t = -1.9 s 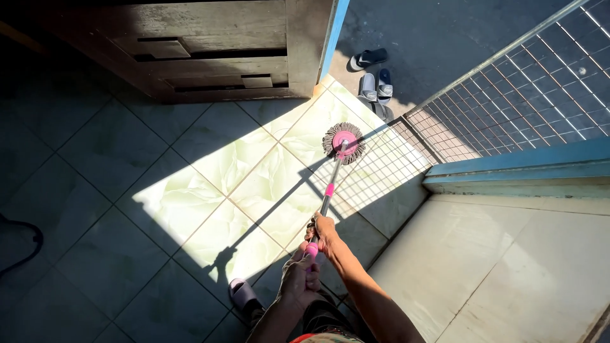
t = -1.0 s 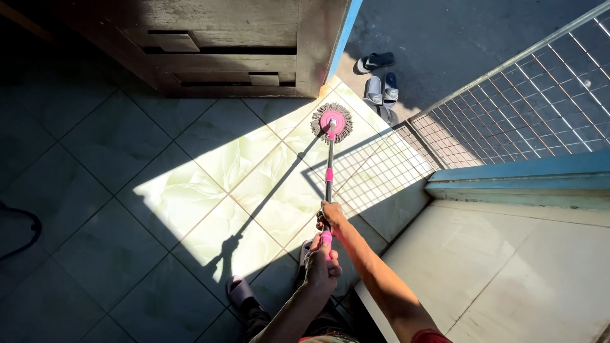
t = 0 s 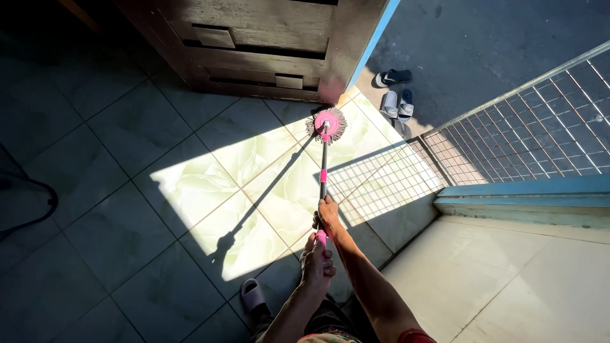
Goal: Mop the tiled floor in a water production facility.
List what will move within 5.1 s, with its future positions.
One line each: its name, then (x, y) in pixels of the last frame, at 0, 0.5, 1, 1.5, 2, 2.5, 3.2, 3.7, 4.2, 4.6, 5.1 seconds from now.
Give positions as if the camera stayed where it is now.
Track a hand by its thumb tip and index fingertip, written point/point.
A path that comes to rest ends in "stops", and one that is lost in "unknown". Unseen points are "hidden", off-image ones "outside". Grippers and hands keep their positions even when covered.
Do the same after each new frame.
pink spin mop: (324, 175) (303, 186) (299, 237) (292, 215) (259, 268) (274, 271) (323, 221) (247, 313) (242, 294) (215, 327) (225, 279)
left hand: (320, 237)/(323, 236) (312, 249)/(312, 244) (285, 324)/(281, 308) (268, 289)/(269, 277) outside/(234, 342) outside/(236, 339) (312, 297)/(304, 274) outside outside outside outside
right hand: (320, 201)/(319, 199) (304, 211)/(304, 209) (289, 268)/(294, 259) (285, 239)/(289, 235) (251, 293)/(250, 301) (259, 292)/(255, 302) (321, 236)/(316, 247) (234, 339)/outside (246, 308)/(246, 317) outside (224, 301)/(226, 312)

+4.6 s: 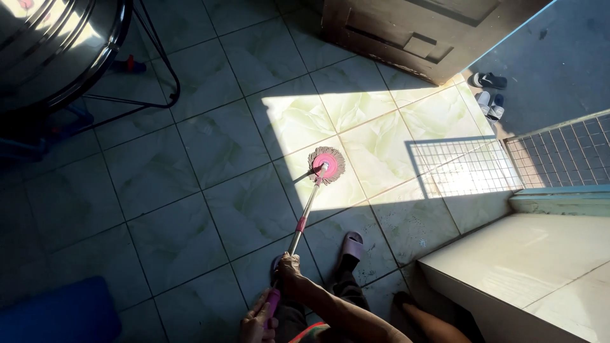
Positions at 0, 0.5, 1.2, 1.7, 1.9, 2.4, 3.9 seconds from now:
pink spin mop: (301, 224) (321, 183) (295, 213) (262, 242) (292, 220) (300, 250) (356, 234)
left hand: (267, 309)/(266, 294) (302, 251)/(298, 241) (280, 294)/(277, 284) (221, 325)/(221, 315) (263, 286)/(260, 277) (247, 309)/(253, 297) (324, 290)/(322, 279)
right hand: (285, 251)/(284, 260) (308, 208)/(307, 218) (286, 241)/(291, 247) (243, 272)/(243, 278) (279, 241)/(278, 246) (269, 272)/(271, 272) (333, 257)/(332, 258)

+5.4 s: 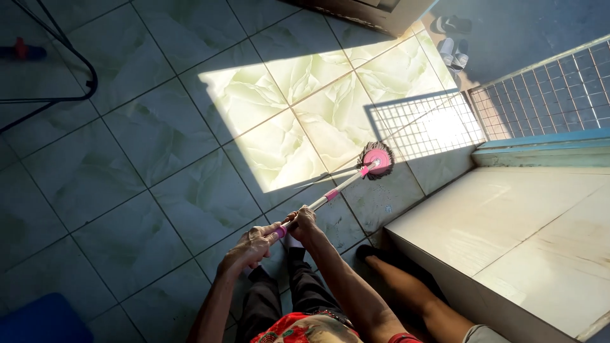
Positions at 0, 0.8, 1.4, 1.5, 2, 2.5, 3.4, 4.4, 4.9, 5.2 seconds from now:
pink spin mop: (332, 194) (406, 179) (378, 175) (384, 174) (410, 144) (359, 178) (354, 148) (346, 78) (363, 93) (342, 78)
left hand: (281, 231)/(278, 223) (367, 208)/(366, 201) (338, 233)/(336, 224) (350, 234)/(347, 225) (383, 197)/(378, 188) (327, 247)/(323, 236) (347, 224)/(340, 214) (347, 135)/(350, 136) (380, 120)/(384, 113) (369, 127)/(373, 109)
right hand: (304, 207)/(298, 211) (371, 196)/(372, 196) (351, 198)/(348, 206) (359, 196)/(356, 203) (383, 168)/(381, 174) (336, 205)/(334, 216) (340, 178)/(340, 188) (343, 121)/(343, 127) (397, 145)/(387, 142) (383, 117)/(372, 118)

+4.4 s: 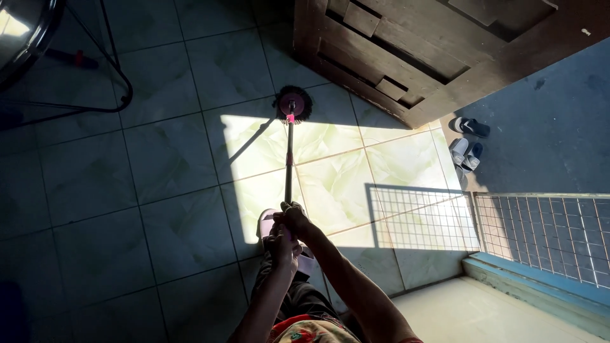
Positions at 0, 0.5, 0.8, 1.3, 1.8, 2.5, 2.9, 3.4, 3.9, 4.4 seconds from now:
pink spin mop: (290, 159) (296, 183) (278, 164) (291, 169) (242, 150) (233, 199) (241, 178) (332, 142) (298, 138) (375, 149)
left hand: (282, 223)/(287, 223) (311, 217)/(315, 209) (307, 217)/(313, 196) (321, 217)/(320, 208) (276, 174)/(273, 168) (273, 234)/(273, 215) (272, 212)/(274, 197) (335, 170)/(330, 184) (300, 181)/(303, 182) (372, 183)/(372, 192)
right hand: (286, 202)/(284, 210) (327, 247)/(322, 239) (311, 216)/(303, 212) (327, 219)/(321, 213) (278, 186)/(275, 186) (272, 237)/(270, 237) (277, 225)/(278, 229) (337, 194)/(335, 196) (301, 188)/(292, 199) (380, 199)/(374, 193)

